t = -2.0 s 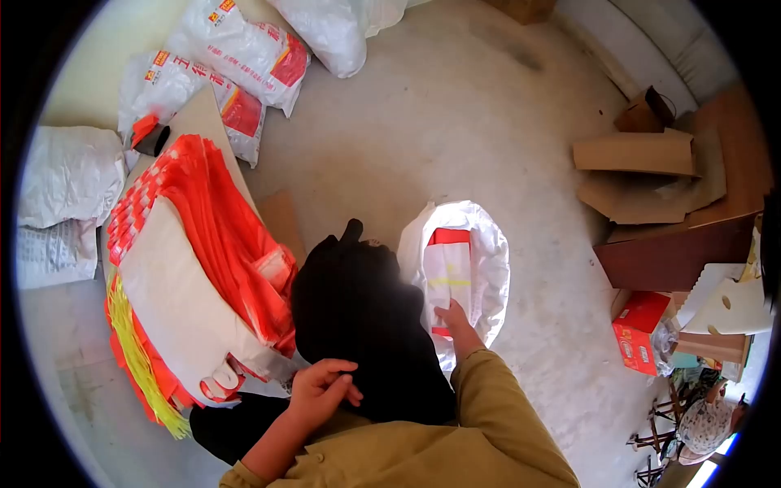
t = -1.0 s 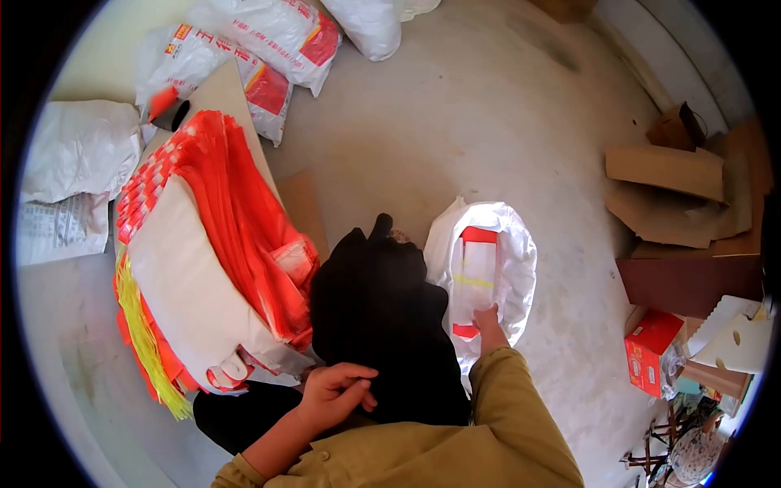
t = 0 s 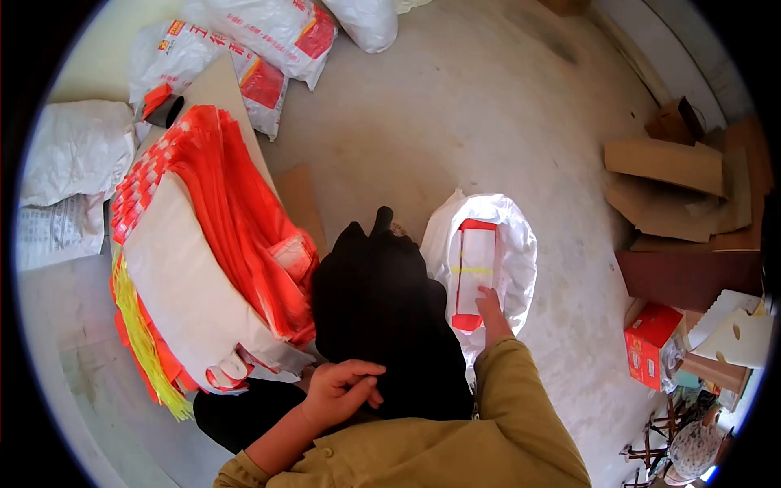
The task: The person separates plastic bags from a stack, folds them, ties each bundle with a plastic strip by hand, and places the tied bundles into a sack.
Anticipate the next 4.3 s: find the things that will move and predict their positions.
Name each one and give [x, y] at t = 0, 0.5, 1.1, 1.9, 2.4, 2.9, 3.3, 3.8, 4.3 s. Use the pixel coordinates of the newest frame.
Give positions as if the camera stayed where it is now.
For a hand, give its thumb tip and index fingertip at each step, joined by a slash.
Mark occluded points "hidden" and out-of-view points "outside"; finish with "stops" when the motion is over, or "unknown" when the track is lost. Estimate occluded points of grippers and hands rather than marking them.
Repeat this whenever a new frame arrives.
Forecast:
left hand: [373, 381]/[383, 370] [375, 381]/[385, 369] [300, 397]/[302, 386] [191, 407]/[193, 409] [190, 403]/[194, 406] [190, 398]/[193, 404] [190, 402]/[192, 406] [184, 400]/[179, 394] [199, 398]/[170, 376]
right hand: [476, 299]/[479, 285] [468, 291]/[476, 277] [436, 239]/[442, 217] [342, 258]/[350, 243] [352, 258]/[359, 238] [312, 282]/[309, 271] [239, 377]/[225, 379] [199, 355]/[201, 353] [204, 366]/[204, 362]

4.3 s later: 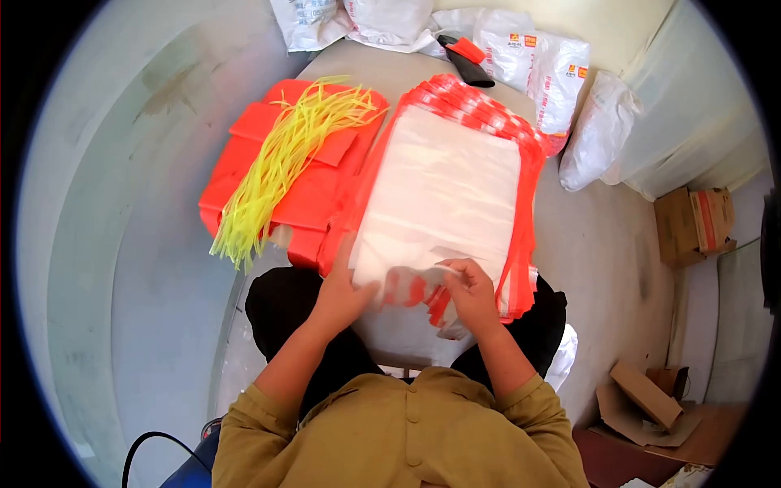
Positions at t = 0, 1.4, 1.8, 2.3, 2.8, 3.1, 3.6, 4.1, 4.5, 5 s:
left hand: [372, 284]/[350, 233] [422, 272]/[426, 265] [423, 273]/[425, 266] [418, 288]/[426, 281] [418, 294]/[421, 288] [416, 295]/[422, 286] [423, 286]/[428, 279] [428, 269]/[425, 262] [418, 276]/[432, 262] [399, 260]/[407, 241]
right hand: [444, 276]/[445, 273] [498, 274]/[507, 253] [496, 288]/[512, 261] [485, 314]/[481, 301] [454, 273]/[451, 256] [446, 270]/[447, 253] [459, 271]/[458, 259] [447, 290]/[441, 270] [451, 286]/[446, 266] [470, 271]/[461, 261]

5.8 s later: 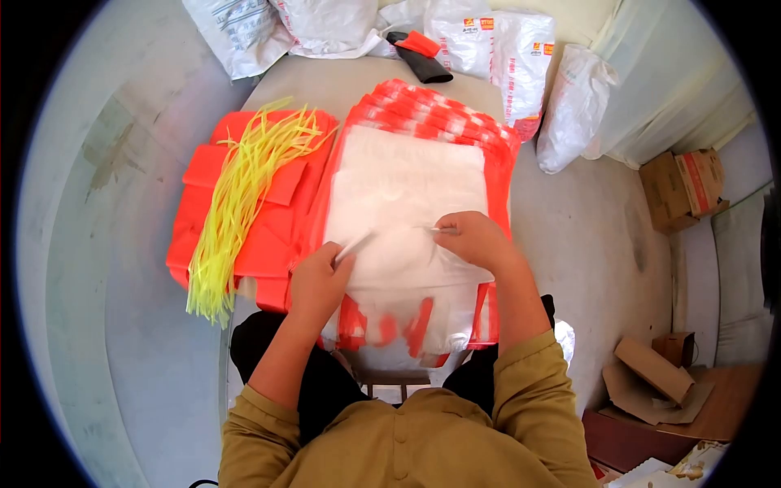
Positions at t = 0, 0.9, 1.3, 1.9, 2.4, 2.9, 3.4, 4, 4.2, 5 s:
batch of white plastic bags: [406, 226] [411, 237] [412, 262] [419, 265] [419, 262] [416, 259] [416, 256] [412, 257] [412, 261] [423, 254]
left hand: [349, 258]/[340, 262] [357, 270]/[348, 244] [348, 299]/[361, 285] [353, 253]/[355, 245] [352, 244]/[349, 251] [346, 238]/[339, 234] [344, 285]/[323, 261] [349, 284]/[340, 263] [345, 287]/[334, 262] [397, 288]/[407, 255]
right hand: [439, 234]/[443, 233] [454, 271]/[435, 249] [465, 299]/[447, 287] [492, 245]/[492, 231] [490, 264]/[504, 239] [490, 251]/[497, 231] [491, 245]/[499, 228] [489, 238]/[494, 225] [489, 247]/[497, 225] [452, 276]/[437, 258]

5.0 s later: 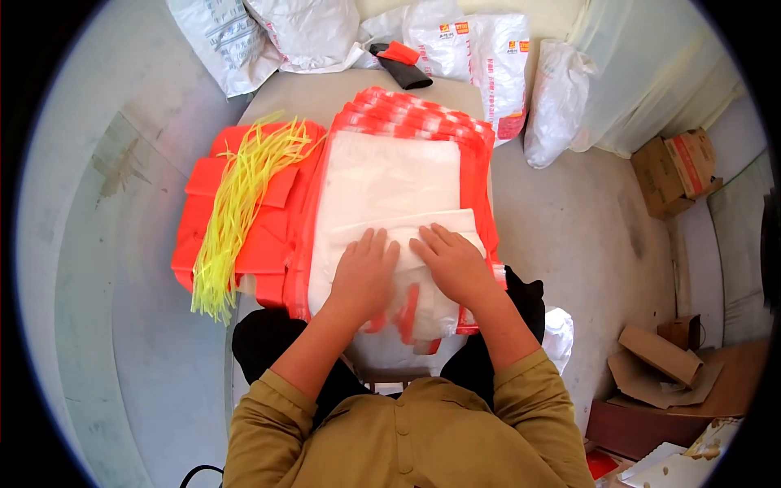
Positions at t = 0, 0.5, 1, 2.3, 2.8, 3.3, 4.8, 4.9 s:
batch of white plastic bags: [404, 240] [424, 223] [401, 259] [398, 260] [396, 260] [389, 254] [373, 246] [381, 242]
left hand: [383, 274]/[390, 242] [383, 255]/[389, 241] [394, 295]/[396, 282] [395, 314]/[382, 285] [395, 308]/[389, 281] [352, 292]/[335, 269] [360, 221]/[377, 225] [368, 230]/[367, 219]
right hand: [433, 259]/[417, 243] [478, 229]/[510, 193] [433, 264]/[436, 240] [379, 221]/[372, 195] [421, 276]/[438, 245] [416, 277]/[417, 242] [384, 254]/[379, 236] [401, 253]/[397, 240]

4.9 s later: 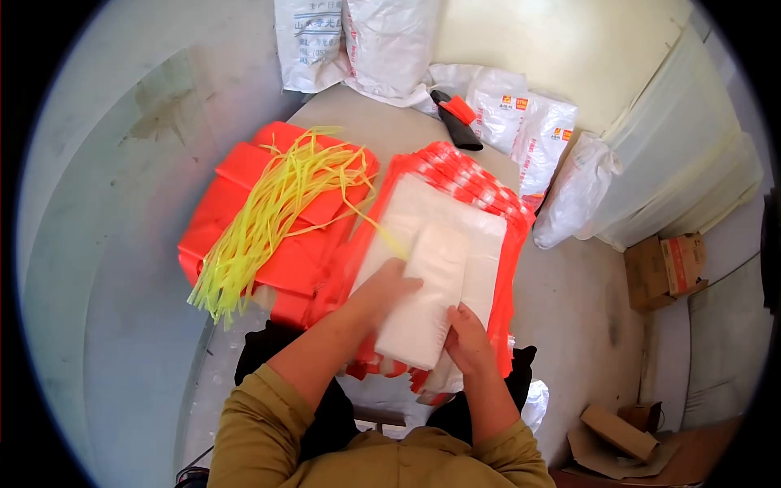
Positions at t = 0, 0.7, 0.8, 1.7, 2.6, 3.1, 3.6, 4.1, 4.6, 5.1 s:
batch of white plastic bags: [425, 295] [444, 274] [447, 274] [436, 265] [435, 276] [424, 267] [407, 253] [406, 251] [407, 250] [415, 248]
yellow plastic strip: [390, 240] [468, 277] [468, 277] [468, 274] [462, 284] [450, 241] [413, 239] [410, 239] [424, 255] [423, 254]
left hand: [419, 282]/[415, 269] [404, 272]/[398, 240] [401, 271]/[397, 238] [415, 306]/[420, 260] [421, 343]/[445, 308] [396, 288]/[424, 264] [378, 261]/[380, 240] [383, 250]/[389, 247] [408, 252]/[407, 247] [409, 264]/[407, 259]
right hand: [443, 310]/[438, 297] [500, 287]/[497, 281] [494, 289]/[492, 279] [466, 285]/[466, 282] [485, 295]/[484, 289] [443, 267]/[441, 248] [420, 270]/[417, 251] [416, 270]/[413, 248] [416, 270]/[410, 257] [429, 263]/[425, 245]

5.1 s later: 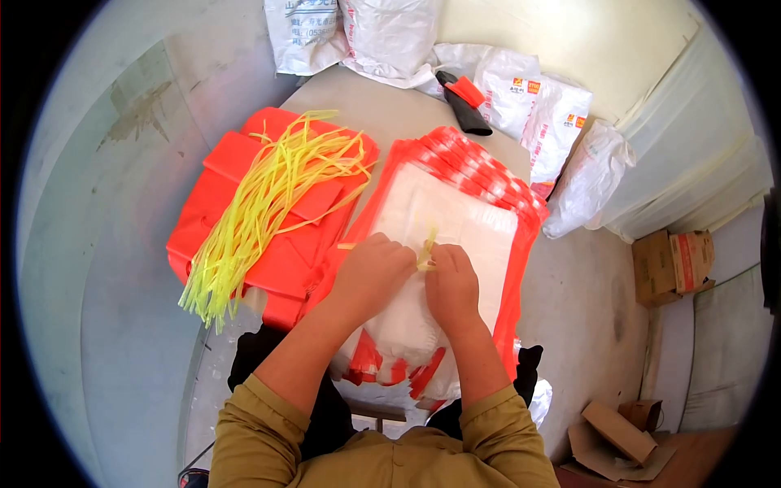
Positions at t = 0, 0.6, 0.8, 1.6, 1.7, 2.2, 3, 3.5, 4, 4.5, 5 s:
yellow plastic strip: [425, 257] [419, 264] [420, 260] [417, 260] [420, 262] [422, 269] [442, 288] [440, 262] [425, 256] [426, 265] [423, 267]
left hand: [408, 268]/[405, 264] [408, 260]/[408, 254] [407, 260]/[406, 253] [379, 251]/[370, 253] [383, 253]/[373, 256] [401, 268]/[392, 272] [428, 297]/[436, 286] [416, 278]/[413, 274] [416, 275]/[408, 274] [414, 271]/[410, 270] [412, 268]/[410, 268]
right hand: [431, 267]/[427, 247] [424, 269]/[423, 264] [424, 263]/[423, 260] [451, 268]/[454, 269] [453, 270]/[457, 271] [451, 257]/[433, 268] [424, 283]/[421, 273] [428, 271]/[429, 270] [428, 271]/[420, 258] [431, 277]/[429, 264] [428, 279]/[426, 272]

